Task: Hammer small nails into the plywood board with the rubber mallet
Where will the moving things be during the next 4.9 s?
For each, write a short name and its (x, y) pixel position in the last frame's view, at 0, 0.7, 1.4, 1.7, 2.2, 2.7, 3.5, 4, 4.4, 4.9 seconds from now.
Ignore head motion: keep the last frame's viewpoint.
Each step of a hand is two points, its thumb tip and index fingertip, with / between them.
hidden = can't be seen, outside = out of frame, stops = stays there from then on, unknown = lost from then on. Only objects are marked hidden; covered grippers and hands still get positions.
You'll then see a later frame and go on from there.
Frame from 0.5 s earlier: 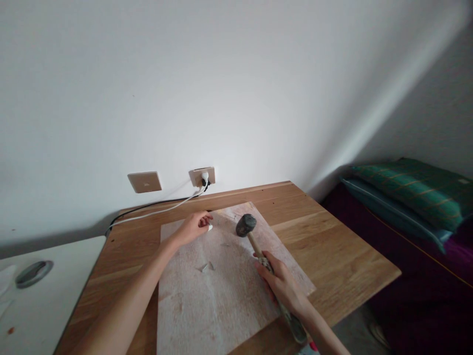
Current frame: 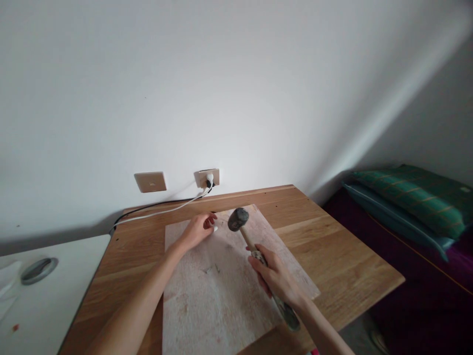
rubber mallet with wooden handle: (259, 258) (241, 253) (241, 253) (241, 253) (241, 253) (244, 253) (265, 267) stops
left hand: (212, 228)/(216, 222) (207, 229)/(216, 213) (208, 229)/(216, 219) (208, 229)/(216, 218) (208, 229)/(216, 217) (209, 229)/(217, 216) (229, 246)/(237, 250) (203, 227)/(208, 226) (202, 228)/(208, 227) (204, 230)/(208, 231)
right hand: (248, 256)/(245, 254) (230, 251)/(233, 254) (230, 251)/(232, 253) (231, 251)/(229, 250) (231, 250)/(232, 253) (232, 251)/(234, 253) (254, 265)/(253, 266) (255, 264)/(254, 264) stops

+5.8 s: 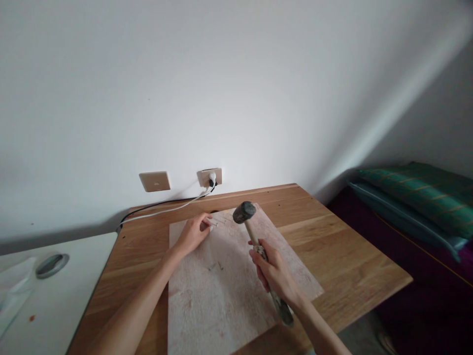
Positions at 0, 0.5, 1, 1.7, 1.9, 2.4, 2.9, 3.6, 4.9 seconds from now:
rubber mallet with wooden handle: (260, 254) (237, 252) (237, 252) (237, 253) (237, 253) (238, 253) (258, 268) stops
small nail: (220, 266) (220, 266) (220, 266) (220, 266) (220, 266) (220, 266) (220, 266) hidden (202, 227)
left hand: (207, 228)/(212, 221) (203, 230)/(212, 220) (204, 230)/(211, 221) (204, 229)/(211, 220) (204, 229)/(212, 220) (203, 229)/(212, 220) (205, 246)/(212, 243) (221, 265)/(231, 266) (201, 230)/(203, 230)
right hand: (250, 249)/(247, 248) (226, 251)/(228, 254) (228, 250)/(228, 253) (228, 252)/(228, 254) (228, 252)/(227, 253) (228, 252)/(230, 254) (248, 267)/(247, 268) stops

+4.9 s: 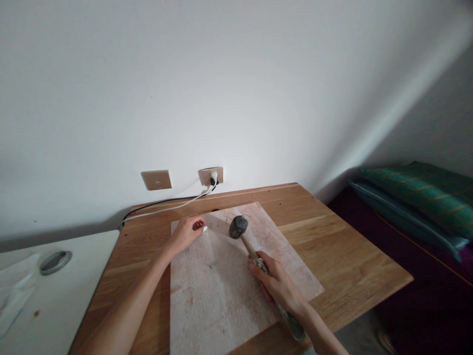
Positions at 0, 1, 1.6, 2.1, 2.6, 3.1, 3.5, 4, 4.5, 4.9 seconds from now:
rubber mallet with wooden handle: (261, 266) (230, 251) (231, 251) (231, 252) (241, 260) (249, 265) stops
small nail: (212, 264) (212, 264) (212, 264) (212, 264) (212, 264) (209, 250) (206, 240) (193, 228) stops
left hand: (203, 228)/(205, 228) (198, 231)/(204, 224) (198, 230)/(206, 219) (198, 230)/(205, 220) (199, 231)/(206, 218) (211, 269)/(208, 267) (198, 245)/(202, 247) (190, 231)/(195, 233) stops
right hand: (250, 264)/(248, 265) (221, 251)/(222, 252) (222, 251)/(223, 253) (222, 251)/(222, 252) (230, 259)/(234, 262) (240, 264)/(238, 262) stops

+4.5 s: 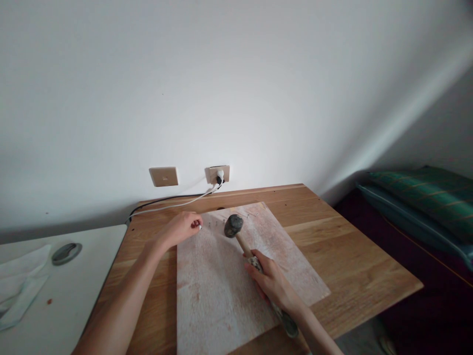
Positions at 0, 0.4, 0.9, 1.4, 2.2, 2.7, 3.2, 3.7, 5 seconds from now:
rubber mallet with wooden handle: (256, 264) (256, 264) (256, 264) (256, 264) (256, 264) (256, 264) (250, 261) (229, 250) (269, 274)
left hand: (197, 227)/(201, 230) (197, 227)/(202, 230) (201, 229)/(203, 230) (202, 227)/(203, 225) (201, 227)/(203, 227) (202, 228)/(203, 229) (200, 228)/(203, 224) (196, 229)/(204, 219) (199, 229)/(204, 218)
right hand: (245, 263)/(243, 258) (245, 263)/(243, 260) (245, 262)/(243, 259) (245, 263)/(243, 260) (245, 263)/(244, 261) (244, 262)/(243, 260) (238, 259)/(238, 259) (219, 251)/(220, 251) (255, 261)/(250, 247)

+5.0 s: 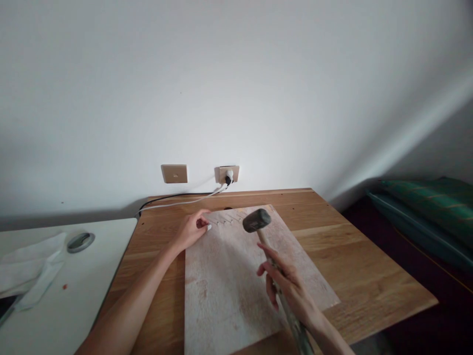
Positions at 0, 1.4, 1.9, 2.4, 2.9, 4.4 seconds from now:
left hand: (207, 227)/(211, 216) (202, 209)/(203, 209) (205, 212)/(203, 210) (203, 209)/(202, 210) (203, 209)/(201, 207) (207, 213)/(200, 208)
right hand: (264, 262)/(258, 248) (265, 279)/(258, 274) stops

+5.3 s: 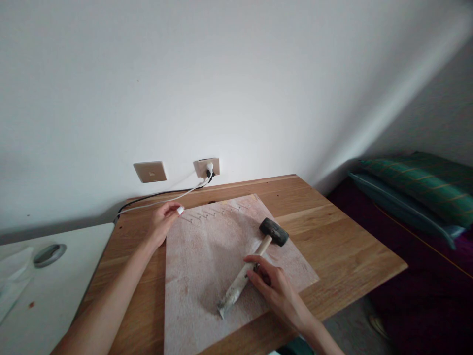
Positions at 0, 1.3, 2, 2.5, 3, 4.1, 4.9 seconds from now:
rubber mallet with wooden handle: (253, 262) (253, 262) (253, 262) (253, 262) (253, 262) (253, 262) (267, 257)
plywood board: (229, 265) (229, 265) (229, 265) (229, 265) (229, 265) (229, 265) (243, 262)
left hand: (185, 208)/(181, 207) (183, 206)/(181, 207) (172, 209)/(174, 209) (170, 212)/(171, 213) (169, 209)/(167, 215) (170, 209)/(166, 218) (186, 207)/(181, 217)
right hand: (248, 269)/(242, 263) (247, 269)/(242, 263) (285, 280)/(288, 257) (286, 293)/(295, 261) (286, 293)/(295, 262) (285, 293)/(292, 264) (301, 284)/(307, 257)

